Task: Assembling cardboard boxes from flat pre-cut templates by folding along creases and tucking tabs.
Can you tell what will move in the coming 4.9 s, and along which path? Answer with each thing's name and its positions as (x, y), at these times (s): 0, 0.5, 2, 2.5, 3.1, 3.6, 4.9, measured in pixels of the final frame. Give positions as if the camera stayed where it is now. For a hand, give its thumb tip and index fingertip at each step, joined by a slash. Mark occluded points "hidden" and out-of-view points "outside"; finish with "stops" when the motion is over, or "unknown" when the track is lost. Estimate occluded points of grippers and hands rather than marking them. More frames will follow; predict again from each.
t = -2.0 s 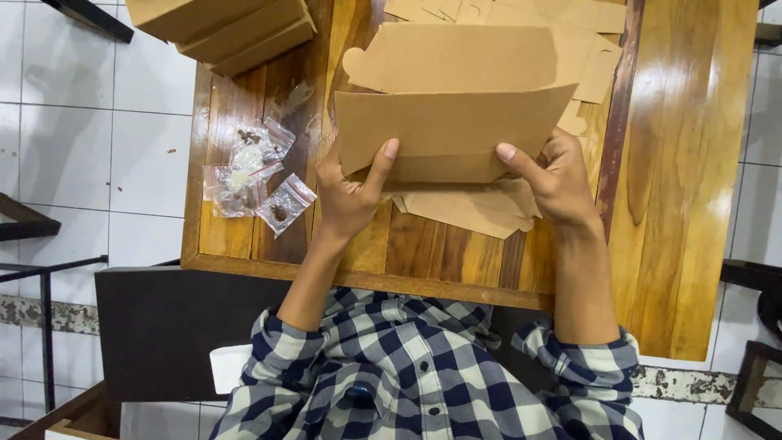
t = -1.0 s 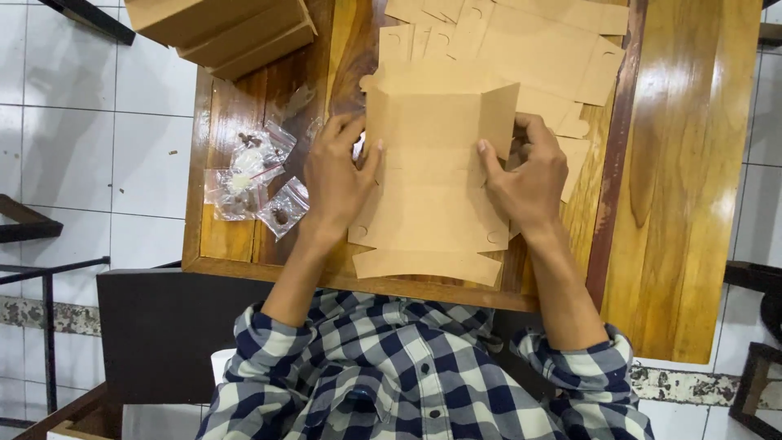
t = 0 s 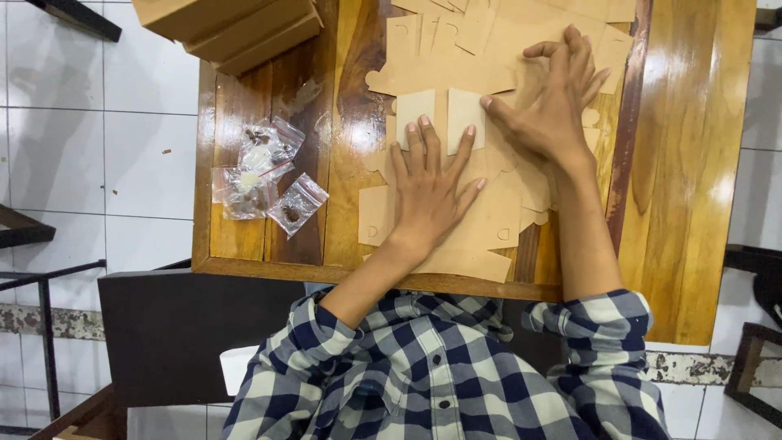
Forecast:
left hand: (484, 180)/(470, 127) (484, 178)/(469, 126) (399, 110)/(392, 81) (396, 135)/(396, 92) (394, 126)/(392, 94) (387, 100)/(391, 81) (410, 139)/(399, 115)
right hand: (487, 104)/(524, 61) (484, 107)/(518, 61) (463, 128)/(418, 116) (466, 125)/(420, 116) (467, 126)/(419, 115) (467, 125)/(419, 116) (503, 121)/(501, 74)

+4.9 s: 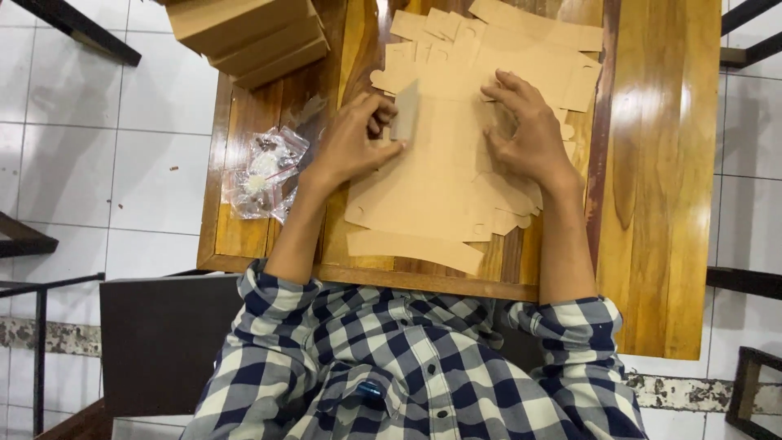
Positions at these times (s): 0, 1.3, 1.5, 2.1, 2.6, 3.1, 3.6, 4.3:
flat brown cardboard box template: (430, 165) (416, 139) (417, 120) (401, 118) stops
left hand: (403, 145)/(394, 123) (432, 210)/(480, 200) (415, 207)/(439, 180) (450, 170)/(451, 117) (457, 150)/(455, 128) (457, 148)/(454, 129) (456, 149)/(451, 129) (458, 148)/(459, 120)
right hand: (487, 130)/(483, 89) (546, 80)/(522, 88) (517, 92)/(515, 78) (505, 105)/(498, 86) (470, 104)/(486, 76) (472, 125)/(501, 65) (461, 169)/(502, 62) (481, 95)/(507, 66)

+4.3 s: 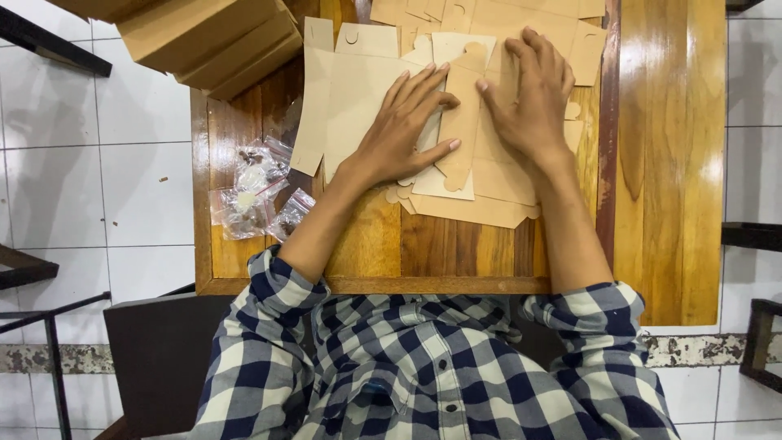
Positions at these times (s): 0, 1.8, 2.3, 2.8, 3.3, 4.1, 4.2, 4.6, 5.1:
flat brown cardboard box template: (393, 110) (474, 114) (462, 125) (447, 132) (434, 134) stops
left hand: (459, 142)/(457, 111) (411, 114)/(467, 171) (352, 65)/(359, 52) (477, 167)/(482, 111) (478, 183)/(489, 116) (482, 172)/(487, 134) stops
right hand: (478, 80)/(505, 44) (600, 88)/(594, 74) (573, 121)/(555, 112) (566, 130)/(548, 130) (526, 128)/(511, 114) (497, 171)/(530, 54) (498, 157)/(530, 54) (504, 96)/(528, 50) (503, 140)/(533, 50)

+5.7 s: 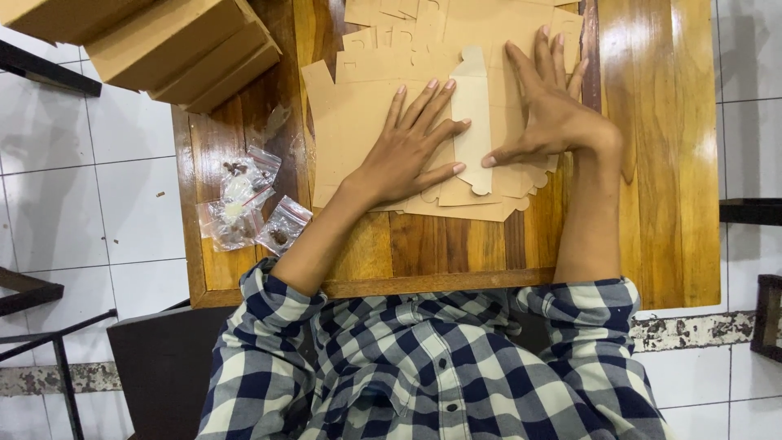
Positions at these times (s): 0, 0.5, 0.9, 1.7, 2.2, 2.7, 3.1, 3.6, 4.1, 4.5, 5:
flat brown cardboard box template: (412, 132) (411, 132) (411, 131) (437, 124) (416, 171) (417, 112) (436, 97) (421, 106) stops
left hand: (464, 168)/(468, 129) (464, 167)/(467, 129) (464, 166)/(464, 115) (448, 142)/(452, 124) (392, 188)/(379, 158) (441, 182)/(421, 125) (412, 148)/(409, 121) (426, 169)/(407, 119) (465, 212)/(467, 182) (461, 212)/(469, 191) (460, 212)/(466, 196)
right hand: (485, 168)/(511, 42) (481, 114)/(510, 40) (481, 112)/(510, 48) (534, 88)/(519, 63) (499, 216)/(478, 220) (473, 223)/(457, 222) (516, 208)/(542, 169) (517, 196)/(528, 173) (495, 192)/(496, 194) (479, 197)/(477, 197) (471, 177)/(512, 128)

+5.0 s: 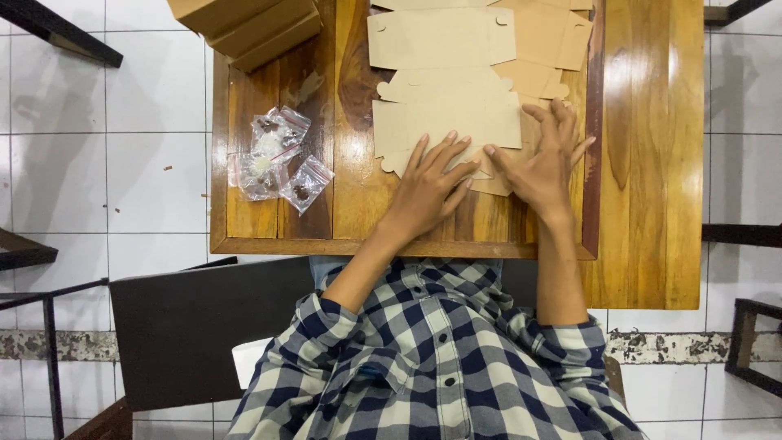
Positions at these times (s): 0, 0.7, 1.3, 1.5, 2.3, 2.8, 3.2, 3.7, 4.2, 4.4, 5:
left hand: (471, 183)/(477, 169) (471, 183)/(476, 171) (470, 184)/(476, 170) (449, 185)/(464, 167) (404, 163)/(387, 127) (405, 172)/(388, 128) (402, 182)/(387, 128) (406, 162)/(392, 128) (410, 180)/(417, 150) (407, 181)/(417, 155) (401, 158)/(399, 152)
right hand: (484, 151)/(523, 110) (483, 173)/(521, 112) (481, 153)/(522, 112) (480, 160)/(520, 110) (446, 178)/(437, 173) (416, 174)/(441, 176) (416, 174)/(440, 176) (434, 174)/(441, 158) (502, 178)/(477, 147) (493, 173)/(480, 147) (498, 151)/(501, 145)

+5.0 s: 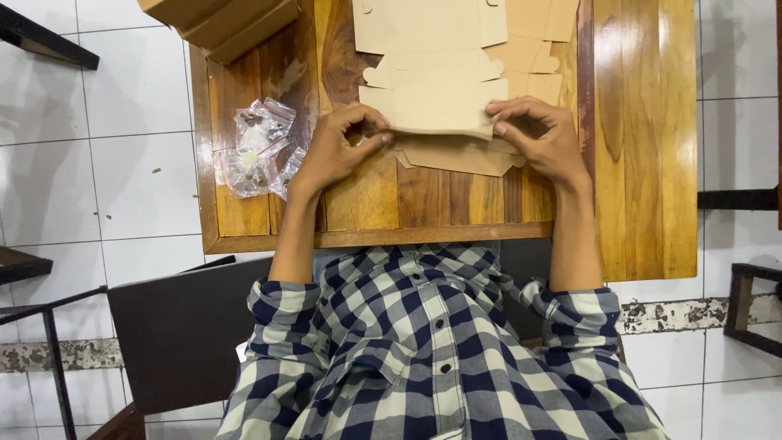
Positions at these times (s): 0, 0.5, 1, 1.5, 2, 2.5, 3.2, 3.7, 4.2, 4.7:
flat brown cardboard box template: (433, 61) (427, 41) (430, 38) (430, 41) (429, 39) (431, 39) (432, 38) (429, 39) stops
left hand: (390, 142)/(387, 135) (392, 112)/(385, 101) (403, 102)/(397, 74) (476, 145)/(458, 86) (483, 146)/(457, 86) (483, 147)/(456, 87) (481, 145)/(457, 84) (388, 98)/(397, 80) (396, 103)/(390, 76) (388, 80)/(376, 63)
right hand: (489, 128)/(491, 121) (473, 113)/(484, 109) (457, 118)/(462, 90) (478, 92)/(472, 75) (476, 64)/(484, 38) (471, 95)/(485, 48) (476, 73)/(485, 49) (448, 105)/(418, 82) (426, 111)/(410, 86) (435, 111)/(410, 97)

